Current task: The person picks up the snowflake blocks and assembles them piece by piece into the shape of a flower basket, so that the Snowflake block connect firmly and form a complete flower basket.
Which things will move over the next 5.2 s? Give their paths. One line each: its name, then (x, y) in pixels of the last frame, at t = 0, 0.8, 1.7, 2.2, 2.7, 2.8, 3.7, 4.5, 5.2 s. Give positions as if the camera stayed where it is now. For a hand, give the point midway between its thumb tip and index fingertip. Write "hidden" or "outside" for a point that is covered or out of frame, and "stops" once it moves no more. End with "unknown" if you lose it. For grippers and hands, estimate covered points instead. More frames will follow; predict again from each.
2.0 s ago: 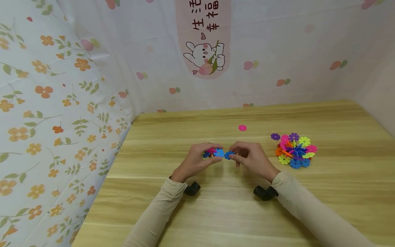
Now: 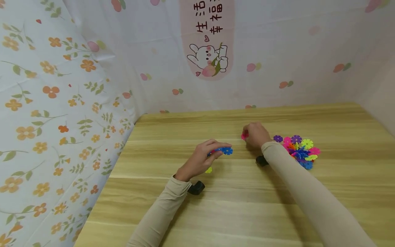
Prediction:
pink snowflake block: (244, 137) (233, 153) (234, 156) (235, 157) (231, 152) (231, 153) (233, 154) (231, 153) (232, 150)
purple snowflake block: (278, 139) (278, 139) (278, 139) (278, 139) (278, 139) (278, 139) (251, 149) (249, 156) (240, 153)
right hand: (248, 138) (235, 150) (235, 153) (236, 153) (246, 145) (251, 145) (255, 153) (250, 158) (240, 153)

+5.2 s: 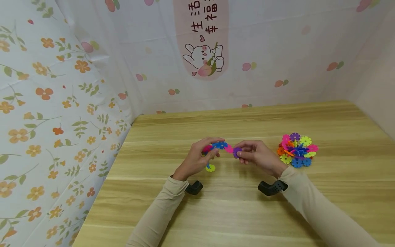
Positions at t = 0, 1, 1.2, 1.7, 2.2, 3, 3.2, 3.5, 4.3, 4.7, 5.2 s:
curved chain of snowflake blocks: (209, 148) (208, 148) (208, 148) (209, 148) (208, 143) (221, 135) stops
pink snowflake block: (229, 149) (226, 149) (227, 149) (225, 151) (229, 146) (233, 142) stops
left hand: (224, 146) (226, 143) (227, 143) (227, 144) (221, 133) (213, 151) (212, 151) (214, 153) (265, 144) (280, 145) (282, 148)
right hand: (237, 152) (235, 154) (235, 154) (233, 156) (237, 148) (239, 145) (240, 144) (244, 142) (293, 138) (307, 138) (301, 144)

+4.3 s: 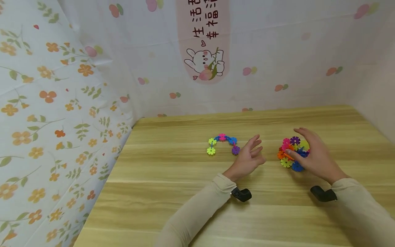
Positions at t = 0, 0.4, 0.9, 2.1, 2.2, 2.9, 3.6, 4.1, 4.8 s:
curved chain of snowflake blocks: (222, 138) (222, 138) (222, 138) (222, 138) (222, 138) (221, 136) (231, 135) (234, 138) (237, 138)
purple snowflake block: (236, 150) (236, 150) (236, 150) hidden hidden hidden (249, 148) (253, 155) (253, 154)
multicolored snowflake block basket body: (295, 154) (297, 154) (290, 155) (234, 162) stops
left hand: (265, 147) (280, 148) (282, 151) (224, 156) (223, 155) (214, 151) (214, 148) (218, 153) (220, 152)
right hand: (293, 141) (307, 141) (301, 147) (239, 154) (239, 152) (241, 145) (254, 148) (258, 156) (256, 156)

